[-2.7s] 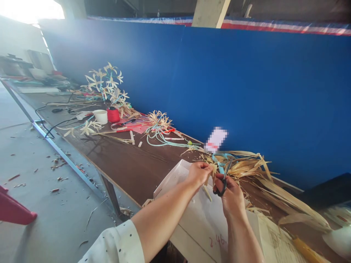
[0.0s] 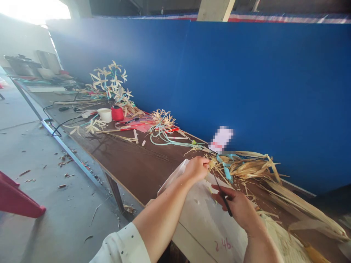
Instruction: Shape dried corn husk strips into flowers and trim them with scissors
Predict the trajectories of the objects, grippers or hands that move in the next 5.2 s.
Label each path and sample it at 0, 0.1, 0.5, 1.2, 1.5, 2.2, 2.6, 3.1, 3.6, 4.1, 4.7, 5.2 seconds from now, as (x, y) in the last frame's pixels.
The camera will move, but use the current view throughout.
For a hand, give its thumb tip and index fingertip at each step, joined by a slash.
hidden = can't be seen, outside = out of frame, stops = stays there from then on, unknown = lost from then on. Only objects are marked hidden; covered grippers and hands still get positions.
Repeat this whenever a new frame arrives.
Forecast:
black-handled scissors: (222, 194) (222, 194) (222, 194) (222, 194) (222, 194) (240, 187) (250, 186) (246, 187) (242, 184) (241, 184) (240, 179) (236, 160)
short dried corn husk strip: (212, 164) (212, 164) (213, 163) (213, 163) (213, 163) (224, 176) (230, 184) (228, 187) (232, 177) (232, 176) (232, 165) (229, 149)
left hand: (205, 164)/(211, 168) (206, 165)/(211, 168) (206, 164)/(211, 168) (206, 164)/(210, 169) (207, 164)/(211, 167) (225, 178)/(226, 172) (223, 184)/(223, 186) (222, 192)/(225, 192) (227, 183)/(225, 183) (233, 188)/(225, 184) (233, 173)/(227, 176) (230, 154)/(225, 158)
right hand: (214, 194)/(211, 187) (214, 193)/(211, 186) (213, 193)/(211, 187) (213, 192)/(211, 189) (213, 193)/(211, 188) (229, 178)/(230, 178) (238, 179)/(240, 180) (237, 178)/(238, 178) (232, 180)/(233, 179) (230, 180)/(232, 178) (233, 171)/(232, 170) (228, 153)/(229, 153)

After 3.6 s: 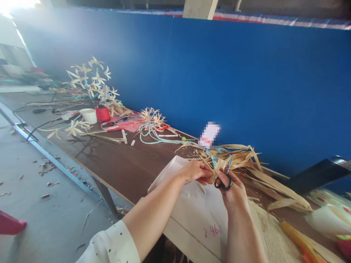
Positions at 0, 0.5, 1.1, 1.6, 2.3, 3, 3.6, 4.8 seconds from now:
black-handled scissors: (227, 174) (226, 174) (225, 170) (222, 153) (222, 154) (209, 161) (205, 158) (206, 155)
short dried corn husk strip: (218, 168) (218, 167) (218, 158) (216, 143) (211, 145) (195, 132) (198, 134) (197, 135)
left hand: (214, 174)/(212, 174) (218, 178)/(212, 175) (219, 164)/(214, 168) (216, 147)/(212, 151) (211, 146)/(208, 150) (197, 138)/(196, 140) (200, 140)/(199, 142) (201, 140)/(199, 142)
right hand: (217, 171)/(219, 170) (216, 171)/(218, 169) (219, 163)/(218, 162) (215, 147)/(216, 147) (216, 150)/(216, 149) (201, 158)/(199, 158) (198, 157)/(197, 154) (200, 155)/(198, 154)

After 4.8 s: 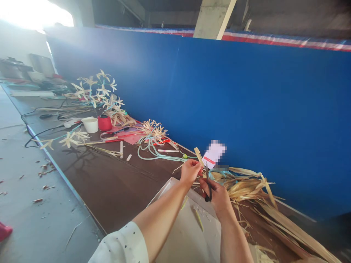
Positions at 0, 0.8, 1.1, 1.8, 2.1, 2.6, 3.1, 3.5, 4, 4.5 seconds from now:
black-handled scissors: (208, 183) (215, 185) (218, 186) (219, 186) (219, 186) (219, 186) (219, 186) (219, 187) stops
short dried corn husk strip: (199, 156) (211, 164) (214, 167) (213, 168) (213, 168) (213, 168) stops
left hand: (202, 163)/(200, 165) (203, 170)/(204, 168) (204, 173)/(205, 171) (204, 173)/(205, 171) (205, 173)/(205, 172) (205, 172)/(205, 172) (203, 172)/(205, 170) (204, 170)/(204, 169) (203, 169)/(205, 167) (206, 169)/(207, 172)
right hand: (200, 183)/(199, 179) (205, 184)/(204, 179) (209, 183)/(209, 178) (210, 185)/(211, 179) stops

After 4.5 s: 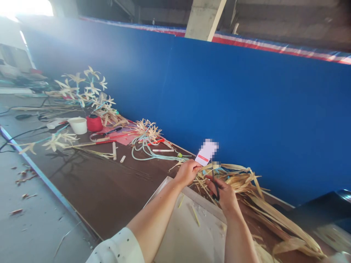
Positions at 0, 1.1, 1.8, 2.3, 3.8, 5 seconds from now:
black-handled scissors: (215, 183) (216, 183) (216, 183) (216, 184) (202, 186) (202, 181)
short dried corn husk strip: (206, 167) (206, 169) (207, 169) (206, 169) (198, 155) (199, 155)
left hand: (200, 167)/(202, 169) (200, 169)/(200, 170) (200, 170)/(201, 171) (201, 170)/(201, 171) (195, 162)/(196, 163) (198, 165)/(197, 167)
right hand: (206, 182)/(207, 176) (207, 182)/(207, 176) (207, 182)/(207, 177) (208, 182)/(207, 177) (196, 184)/(195, 177) (196, 181)/(195, 175)

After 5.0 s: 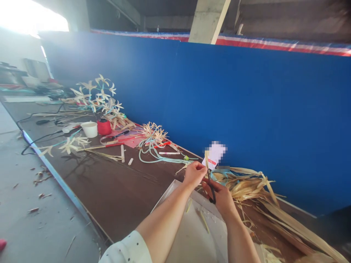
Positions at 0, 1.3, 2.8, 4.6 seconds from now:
left hand: (205, 169)/(205, 170) (204, 160)/(204, 167) (202, 168)/(204, 171) (207, 165)/(203, 167)

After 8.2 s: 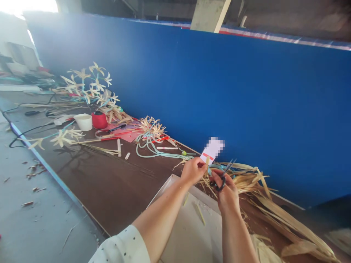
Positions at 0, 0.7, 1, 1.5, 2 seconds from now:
black-handled scissors: (223, 178) (222, 177) (221, 177) (219, 182) (217, 188)
left hand: (205, 166)/(205, 167) (209, 170)/(208, 170) (209, 170)/(209, 169) (204, 164)/(204, 164) (201, 161)/(201, 160)
right hand: (214, 173)/(215, 171) (214, 175)/(214, 174) (213, 175)/(213, 173) (210, 182)/(210, 178) (207, 189)/(205, 184)

